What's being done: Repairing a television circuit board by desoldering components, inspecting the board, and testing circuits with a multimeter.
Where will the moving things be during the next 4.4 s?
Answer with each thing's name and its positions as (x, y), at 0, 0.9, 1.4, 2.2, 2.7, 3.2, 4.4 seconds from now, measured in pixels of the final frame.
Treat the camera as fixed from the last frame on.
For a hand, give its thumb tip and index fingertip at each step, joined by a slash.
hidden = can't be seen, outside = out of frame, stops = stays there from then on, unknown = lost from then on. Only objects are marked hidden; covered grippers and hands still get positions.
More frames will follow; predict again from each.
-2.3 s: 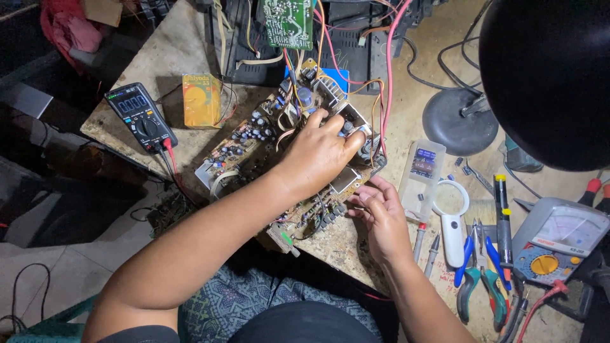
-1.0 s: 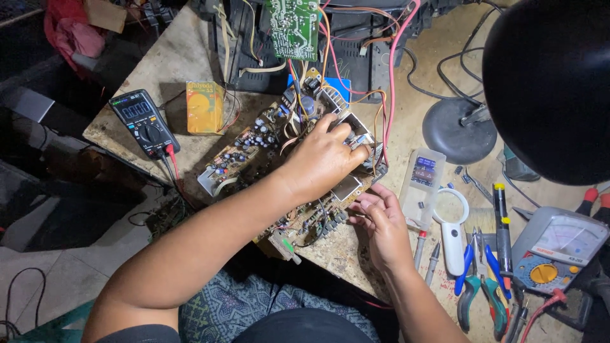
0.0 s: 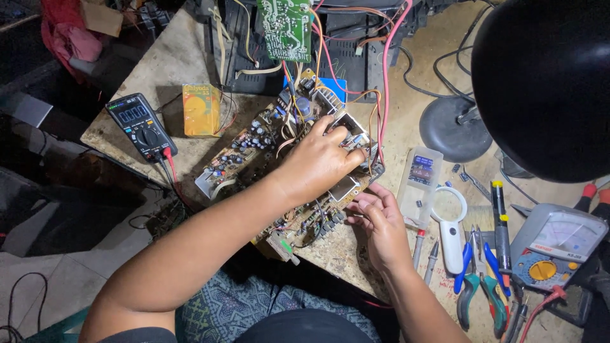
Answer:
left hand: (340, 160)/(358, 159) (334, 176)/(342, 177) (248, 209)/(246, 211) (295, 204)/(331, 183) (299, 199)/(335, 177) (301, 199)/(334, 176) (229, 233)/(231, 235)
right hand: (363, 203)/(370, 184) (362, 202)/(370, 184) (378, 209)/(401, 183) (398, 125)/(386, 125) (393, 129)/(380, 130) (392, 127)/(380, 127) (382, 110)/(367, 111)

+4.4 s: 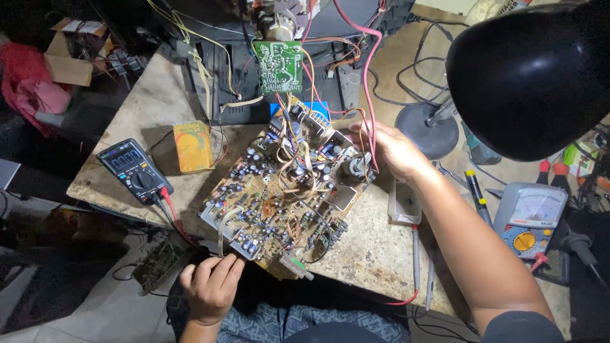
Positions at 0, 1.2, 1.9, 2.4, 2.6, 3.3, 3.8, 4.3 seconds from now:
large television circuit board: (286, 186) (304, 246) (293, 230) (300, 213) (301, 213) (284, 191) (283, 172) (279, 166)
left hand: (239, 261)/(241, 263) (200, 292)/(205, 289) (199, 237)/(190, 232) (191, 236)/(195, 228) (194, 242)/(195, 237) (194, 213)/(194, 213) (198, 190)/(195, 177) (191, 192)/(183, 179)
right hand: (365, 124)/(351, 126) (411, 216)/(404, 206) (393, 238)/(387, 229) (412, 225)/(410, 222) (412, 225)/(411, 213) (382, 175)/(384, 177) (371, 151)/(369, 143) (377, 158)/(379, 146)

